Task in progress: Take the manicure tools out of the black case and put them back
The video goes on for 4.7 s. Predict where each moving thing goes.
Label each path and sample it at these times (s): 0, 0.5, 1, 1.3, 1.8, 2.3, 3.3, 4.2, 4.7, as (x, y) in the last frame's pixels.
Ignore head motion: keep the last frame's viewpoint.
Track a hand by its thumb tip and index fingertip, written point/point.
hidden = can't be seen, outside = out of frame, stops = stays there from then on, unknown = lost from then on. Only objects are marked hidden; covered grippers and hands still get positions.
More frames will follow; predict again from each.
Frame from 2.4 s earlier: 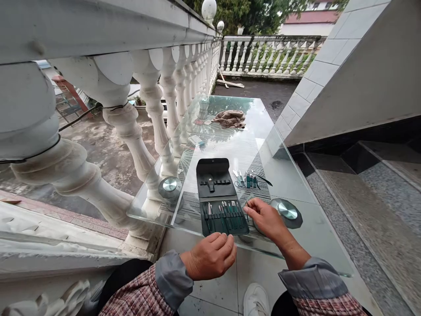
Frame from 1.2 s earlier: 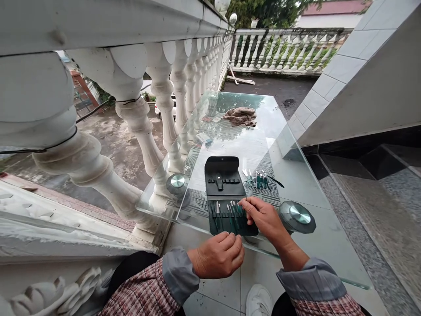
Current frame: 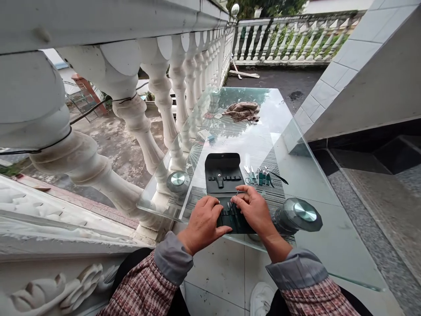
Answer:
left hand: (231, 231)/(224, 213) (230, 232)/(223, 214) (230, 234)/(223, 214) (230, 235)/(223, 214) (230, 235)/(223, 214) (230, 234)/(223, 214) (230, 236)/(223, 214) (231, 243)/(225, 208) (232, 243)/(232, 216)
right hand: (234, 196)/(236, 190) (229, 194)/(228, 187) (224, 195)/(221, 189) (224, 197)/(220, 190) (225, 196)/(223, 195) (228, 202)/(222, 199) (234, 200)/(224, 200) (266, 207)/(258, 202) (262, 203)/(264, 205)

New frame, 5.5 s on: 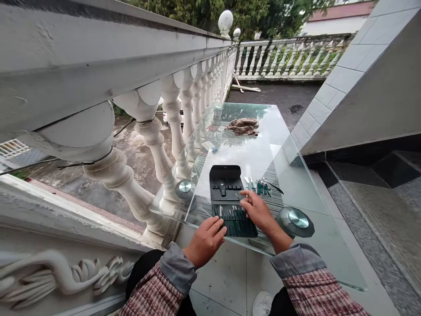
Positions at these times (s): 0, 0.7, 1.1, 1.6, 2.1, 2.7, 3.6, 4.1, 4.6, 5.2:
right hand: (242, 201)/(239, 195) (229, 201)/(227, 193) (226, 200)/(224, 194) (224, 199)/(221, 195) (225, 198)/(222, 194) (225, 198)/(222, 192) (228, 200)/(221, 194) (226, 201)/(219, 193) (231, 198)/(226, 191) (239, 205)/(234, 197)

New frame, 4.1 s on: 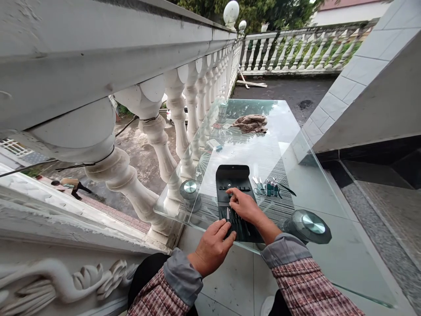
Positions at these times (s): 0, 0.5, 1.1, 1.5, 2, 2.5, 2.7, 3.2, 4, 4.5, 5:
right hand: (233, 203)/(226, 194) (239, 200)/(234, 193) (248, 208)/(243, 198) (249, 210)/(243, 201) (247, 211)/(240, 201) (248, 210)/(241, 201) (248, 211)/(241, 201) (245, 212)/(235, 204) (241, 209)/(231, 202) (240, 208)/(230, 202) (242, 213)/(236, 211)

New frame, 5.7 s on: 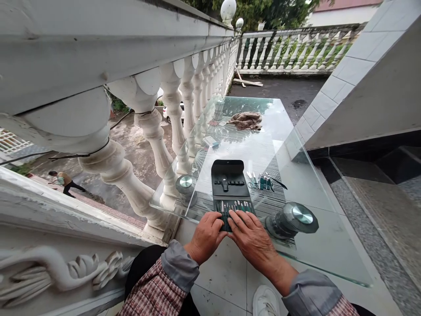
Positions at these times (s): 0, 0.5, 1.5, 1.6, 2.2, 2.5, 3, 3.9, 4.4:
black manicure case: (232, 196) (231, 196) (232, 197) (232, 197) (233, 197) (234, 197) (237, 201) (238, 201) (239, 205)
left hand: (227, 231)/(224, 229) (226, 230)/(224, 228) (229, 231)/(226, 225) (229, 231)/(226, 225) (231, 232)/(228, 225) (231, 232)/(229, 224) (226, 236)/(226, 226) (233, 242)/(227, 228) (238, 241)/(229, 228)
right hand: (231, 232)/(226, 221) (228, 234)/(224, 222) (256, 232)/(253, 216) (256, 234)/(253, 220) (253, 240)/(251, 225) (253, 241)/(252, 226) (252, 248)/(253, 233) (252, 251)/(256, 235) (252, 254)/(252, 237)

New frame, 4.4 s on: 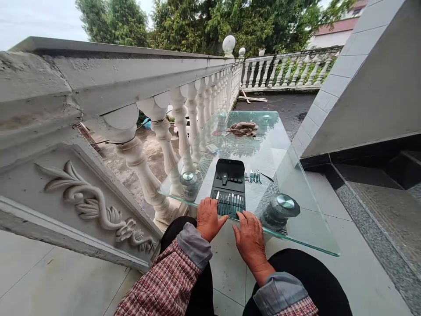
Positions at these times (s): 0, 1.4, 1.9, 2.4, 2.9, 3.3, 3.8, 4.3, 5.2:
left hand: (226, 217)/(218, 205) (228, 226)/(226, 206) (227, 229)/(226, 207) (231, 229)/(233, 212) (231, 230)/(233, 213) (231, 234)/(233, 216) (239, 257)/(247, 255) (245, 215)/(254, 212) (218, 180)/(220, 175)
right hand: (236, 225)/(237, 212) (234, 224)/(230, 211) (237, 223)/(240, 210) (240, 221)/(241, 212) (241, 222)/(242, 212) (246, 230)/(252, 214) (268, 250)/(277, 231) (280, 180)/(287, 169) (259, 180)/(263, 178)

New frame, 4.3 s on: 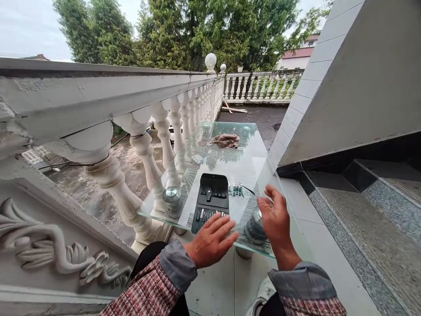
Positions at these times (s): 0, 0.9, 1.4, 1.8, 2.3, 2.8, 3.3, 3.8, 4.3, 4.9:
dark-handled cuticle nippers: (247, 189) (247, 189) (248, 189) (227, 203) (227, 204) (224, 198) stops
left hand: (229, 242)/(237, 237) (202, 199)/(204, 193) (203, 202)/(205, 196) (201, 203)/(205, 196) (202, 204)/(206, 199) stops
right hand: (260, 202)/(266, 189) (242, 195)/(246, 193) (244, 189)/(248, 189) (230, 210)/(229, 206) (225, 210)/(227, 204) (222, 205)/(225, 199) (233, 203)/(229, 201) (229, 200)/(228, 198) (219, 195)/(225, 191) (237, 188)/(236, 181)

